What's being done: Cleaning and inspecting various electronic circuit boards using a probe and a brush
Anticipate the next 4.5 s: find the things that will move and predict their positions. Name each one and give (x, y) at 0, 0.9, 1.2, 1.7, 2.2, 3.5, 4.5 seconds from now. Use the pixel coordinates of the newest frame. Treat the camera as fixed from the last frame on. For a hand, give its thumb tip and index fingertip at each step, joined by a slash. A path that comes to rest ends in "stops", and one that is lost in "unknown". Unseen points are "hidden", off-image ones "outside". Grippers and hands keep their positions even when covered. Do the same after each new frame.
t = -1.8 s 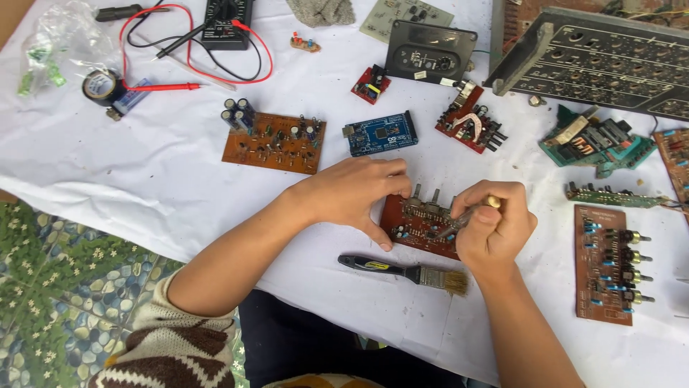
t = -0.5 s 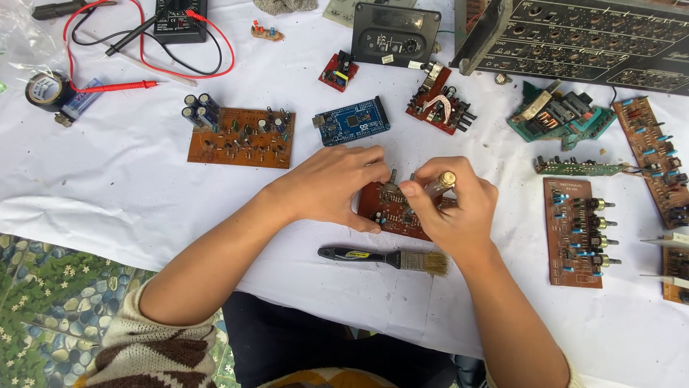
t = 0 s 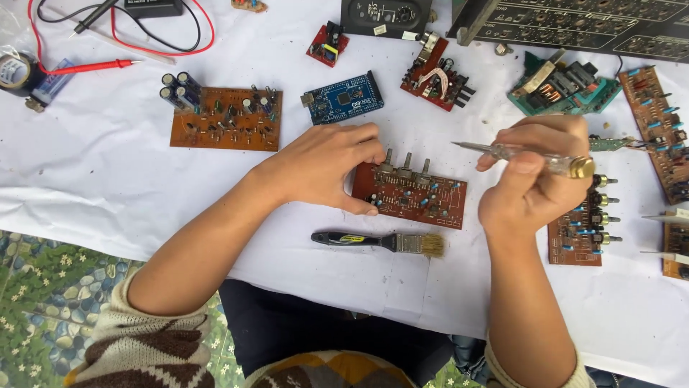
clear-handled tester screwdriver probe with gold cap: (524, 157) (435, 164) (417, 163) (441, 161) (465, 160) (477, 217) (489, 212)
right hand: (534, 154)/(506, 136) (433, 140)/(449, 155) (409, 146)/(429, 155) (439, 130)/(455, 152) (454, 132)/(467, 154) (465, 213)/(480, 213) (485, 204)/(493, 208)

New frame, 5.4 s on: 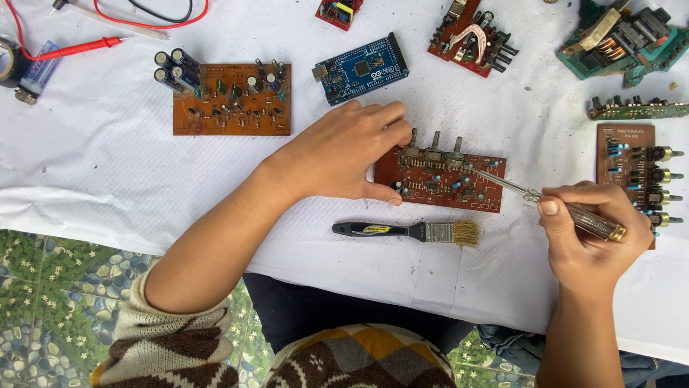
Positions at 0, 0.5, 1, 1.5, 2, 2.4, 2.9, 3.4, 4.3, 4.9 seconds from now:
clear-handled tester screwdriver probe with gold cap: (547, 202) (530, 199) (531, 193) (513, 212) (527, 191) (544, 191) (530, 198) (529, 199) (524, 204) (523, 205)
right hand: (548, 195)/(557, 200) (524, 194)/(536, 195) (536, 184)/(536, 197) (499, 209)/(516, 206) (534, 182)/(531, 197) (559, 181)/(552, 194) (530, 190)/(533, 203) (534, 189)/(537, 205) (527, 192)/(531, 206) (525, 195)/(528, 209)

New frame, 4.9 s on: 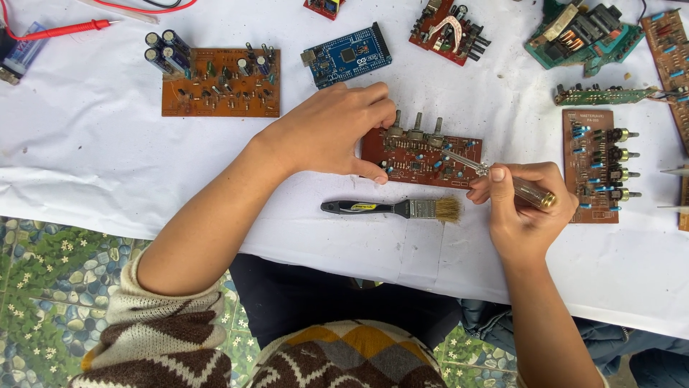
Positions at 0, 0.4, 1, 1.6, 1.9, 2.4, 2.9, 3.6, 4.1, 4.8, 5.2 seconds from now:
clear-handled tester screwdriver probe with gold cap: (496, 176) (487, 182) (493, 188) (552, 156) (560, 68) (539, 120) (490, 123) (475, 141) (461, 144) (466, 145) (449, 145)
right hand: (498, 165)/(502, 180) (490, 173)/(495, 187) (493, 177)/(500, 188) (571, 144)/(564, 159) (585, 60)/(590, 69) (598, 90)/(552, 104) (521, 88)/(502, 108) (501, 130)/(488, 124) (470, 133)/(468, 131) (479, 124)/(488, 134) (456, 116)/(469, 134)

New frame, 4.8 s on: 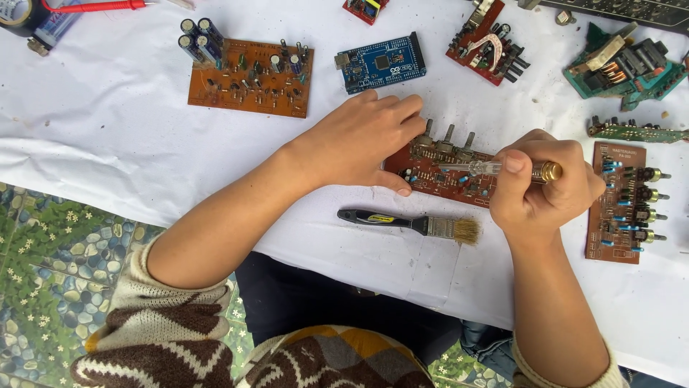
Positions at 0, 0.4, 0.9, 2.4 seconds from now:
clear-handled tester screwdriver probe with gold cap: (498, 168) (479, 165) (482, 161) (498, 164)
right hand: (517, 148)/(521, 159) (490, 137)/(501, 156) (499, 127)/(506, 152) (520, 126)/(525, 156)

